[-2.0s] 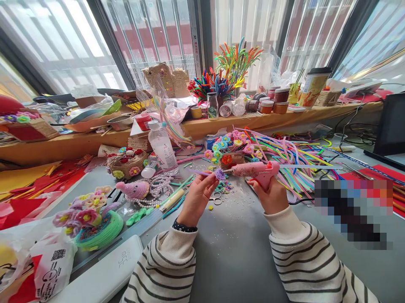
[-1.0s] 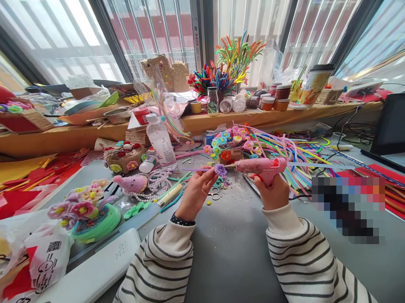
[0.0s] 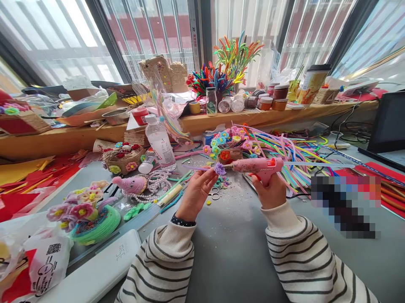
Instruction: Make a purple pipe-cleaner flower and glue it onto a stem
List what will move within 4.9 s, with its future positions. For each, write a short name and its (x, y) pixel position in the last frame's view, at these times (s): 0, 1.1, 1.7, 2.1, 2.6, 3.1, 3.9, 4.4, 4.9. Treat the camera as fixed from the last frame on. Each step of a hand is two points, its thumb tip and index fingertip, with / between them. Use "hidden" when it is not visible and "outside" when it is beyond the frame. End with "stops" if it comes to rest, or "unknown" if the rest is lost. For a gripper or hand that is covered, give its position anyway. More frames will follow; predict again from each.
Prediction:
right hand: (253, 175)/(260, 178) (253, 175)/(260, 178) (251, 175)/(260, 180) (252, 178)/(261, 184) (251, 176)/(254, 175) (250, 176)/(256, 175) (248, 176)/(252, 178) (247, 177)/(251, 179) (251, 180)/(254, 186)

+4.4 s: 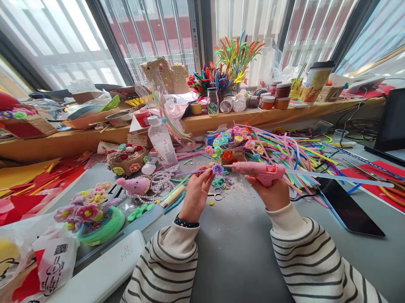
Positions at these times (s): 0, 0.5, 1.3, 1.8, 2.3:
right hand: (250, 177)/(253, 179) (254, 180)/(257, 186) (255, 180)/(255, 175) (256, 179)/(254, 175) (257, 179)/(260, 181)

